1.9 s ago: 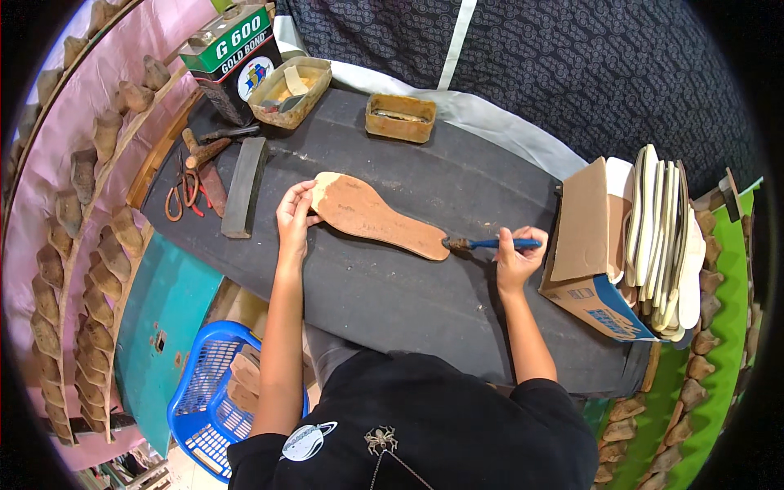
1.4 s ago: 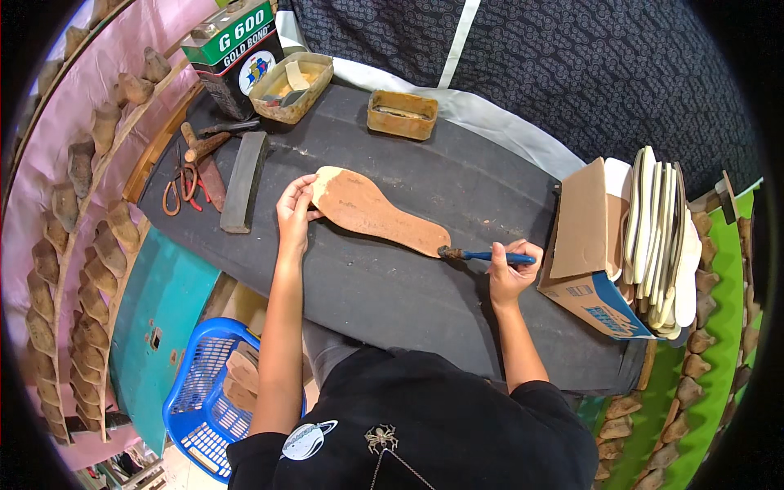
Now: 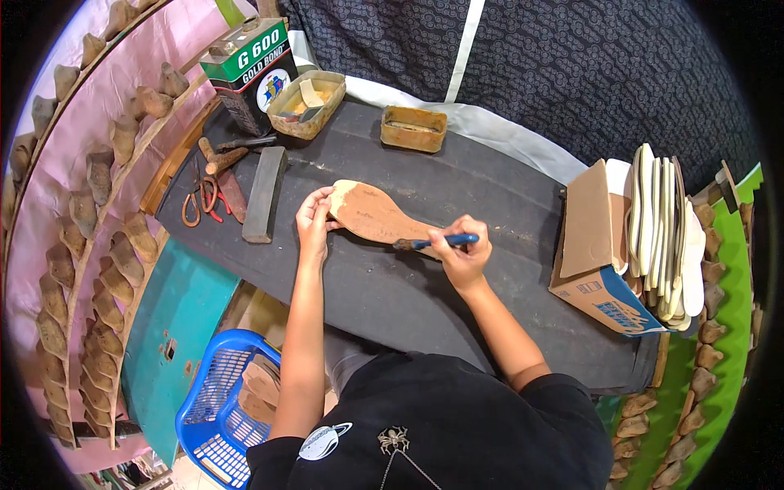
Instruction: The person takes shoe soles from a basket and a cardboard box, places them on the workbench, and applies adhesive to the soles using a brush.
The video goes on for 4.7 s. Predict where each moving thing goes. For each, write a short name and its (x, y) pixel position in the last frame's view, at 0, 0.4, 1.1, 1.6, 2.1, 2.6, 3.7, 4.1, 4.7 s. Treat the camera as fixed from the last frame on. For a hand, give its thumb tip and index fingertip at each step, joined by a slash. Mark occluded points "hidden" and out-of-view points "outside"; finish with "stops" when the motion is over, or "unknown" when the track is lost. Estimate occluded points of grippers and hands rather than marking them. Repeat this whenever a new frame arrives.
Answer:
blue-handled glue brush: (435, 243) (465, 122) (441, 124) stops
brown shoe insole with pale tip: (386, 220) (391, 224) (388, 225) (392, 223) (390, 222) (323, 253) (256, 415) (268, 407) (279, 401)
left hand: (326, 199)/(332, 191) (326, 201)/(327, 192) (327, 200)/(325, 192) (329, 201)/(326, 191) (327, 199)/(319, 184) (253, 223)/(264, 218) (220, 409)/(227, 407) (239, 399)/(244, 397) (250, 394)/(252, 394)
right hand: (430, 232)/(456, 232) (483, 115)/(494, 119) (451, 107)/(465, 105) (386, 133)/(387, 130) (341, 176)/(347, 180) (273, 196)/(285, 196) (255, 380)/(259, 382) (268, 376)/(269, 377) (275, 379)/(268, 369)

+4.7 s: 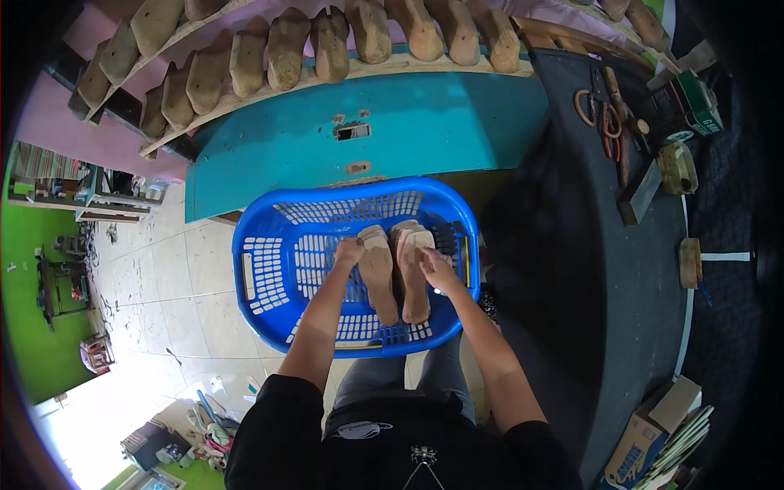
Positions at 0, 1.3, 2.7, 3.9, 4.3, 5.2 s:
tan shoe insole with dark patch: hidden hidden (666, 464) hidden (689, 439) (643, 315)
left hand: (360, 240)/(358, 241) (640, 395)/(650, 390) (678, 453)/(678, 447) (675, 449)/(670, 444) unknown
right hand: (421, 263)/(422, 248) (616, 425)/(631, 420) (660, 462)/(663, 468) (648, 488)/outside (645, 469)/(653, 478) (647, 365)/(665, 350)

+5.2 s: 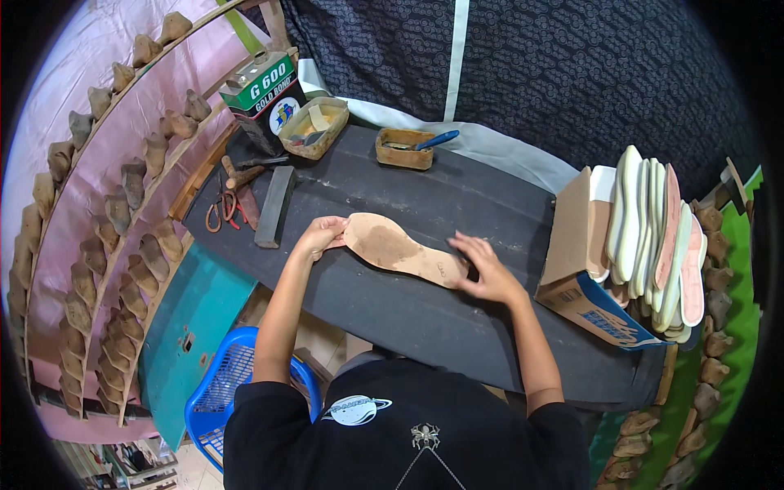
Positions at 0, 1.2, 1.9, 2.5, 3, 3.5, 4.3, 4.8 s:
blue-handled glue brush: (431, 142) (425, 136) (442, 189) (421, 222) (439, 225) (447, 230) (435, 222) (418, 215)
left hand: (348, 221)/(353, 225) (358, 209)/(363, 214) (360, 210)/(363, 215) (362, 207)/(363, 216) (363, 209)/(362, 216) (364, 212)/(362, 217) (365, 214)/(361, 219) (366, 219)/(357, 225)
right hand: (462, 273)/(459, 241) (450, 127)/(448, 126) (492, 190)/(477, 186) (459, 229)/(454, 220) (479, 230)/(475, 225) (477, 231)/(477, 227) (465, 219)/(466, 219) (430, 210)/(445, 205)

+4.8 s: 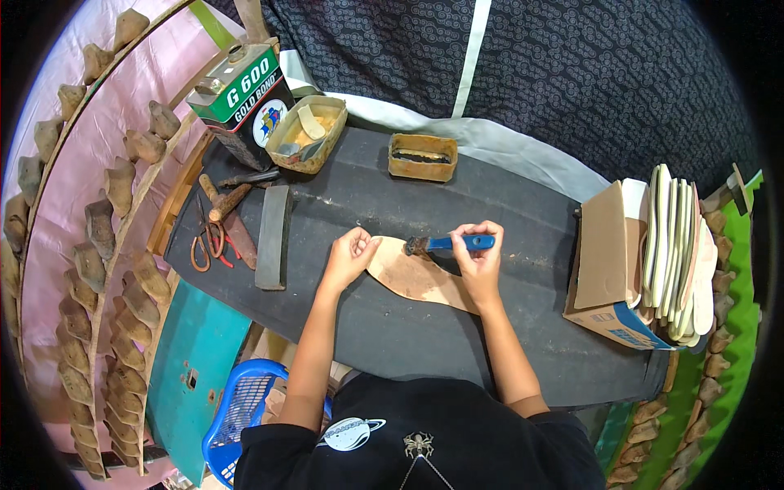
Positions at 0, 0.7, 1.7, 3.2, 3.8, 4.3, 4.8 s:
blue-handled glue brush: (447, 244) (447, 228) (482, 261) (468, 247) (466, 268) (458, 282) (411, 280)
right hand: (460, 236)/(477, 230) (456, 216)/(471, 213) (490, 240)/(501, 239) (453, 237)/(467, 232) (455, 256)/(466, 253) (460, 267)/(474, 266) (416, 273)/(432, 272)

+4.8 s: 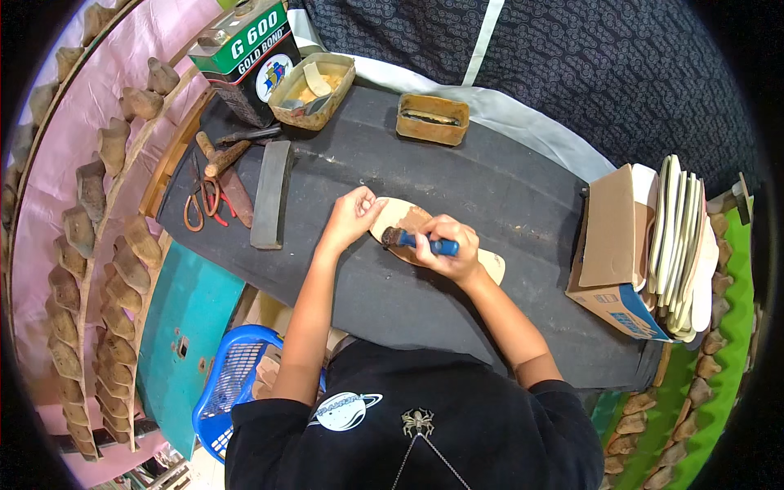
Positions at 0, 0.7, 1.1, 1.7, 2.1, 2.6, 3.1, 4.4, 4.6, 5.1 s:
blue-handled glue brush: (416, 241) (436, 259) (481, 261) (486, 258) (491, 185) (470, 103) (456, 95) (458, 251) (444, 240) (461, 235)
left hand: (384, 203)/(371, 210) (382, 202)/(372, 209) (382, 201)/(371, 208) (381, 200)/(372, 207) (375, 189)/(376, 190) (354, 181)/(353, 176) (356, 182)/(352, 175) stops
right hand: (422, 235)/(439, 234) (440, 254)/(456, 252) (481, 248)/(492, 246) (489, 247)/(501, 245) (512, 159)/(522, 162) (478, 82)/(490, 89) (447, 83)/(461, 84) (449, 238)/(461, 240) (446, 229)/(459, 229) (463, 217)/(476, 221)

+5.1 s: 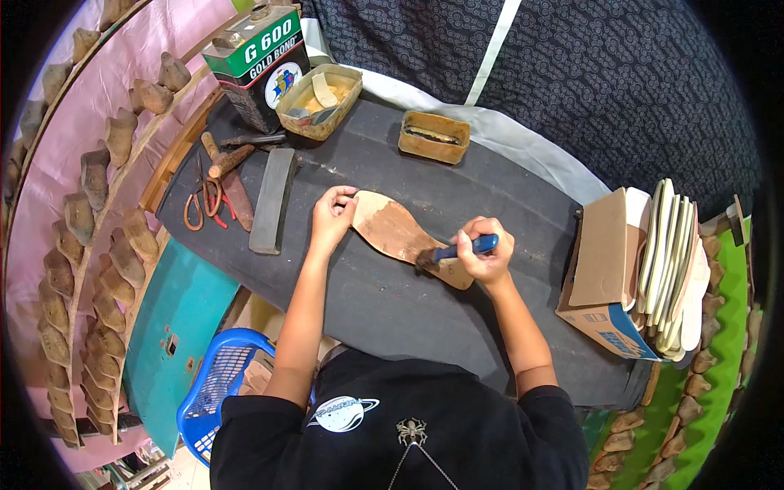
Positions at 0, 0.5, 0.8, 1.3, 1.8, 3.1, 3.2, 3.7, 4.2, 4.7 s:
blue-handled glue brush: (456, 251) (466, 253) (469, 254) (478, 254) (480, 247) (488, 243) (500, 248) (481, 240) (499, 252) (500, 254)
right hand: (459, 234)/(471, 238) (465, 234)/(476, 236) (472, 237)/(483, 239) (484, 240)/(494, 243) (494, 231)/(503, 233) (505, 226)/(514, 230) (516, 232)/(524, 236) (491, 226)/(503, 232) (504, 234)/(517, 242) (506, 238)/(519, 244)

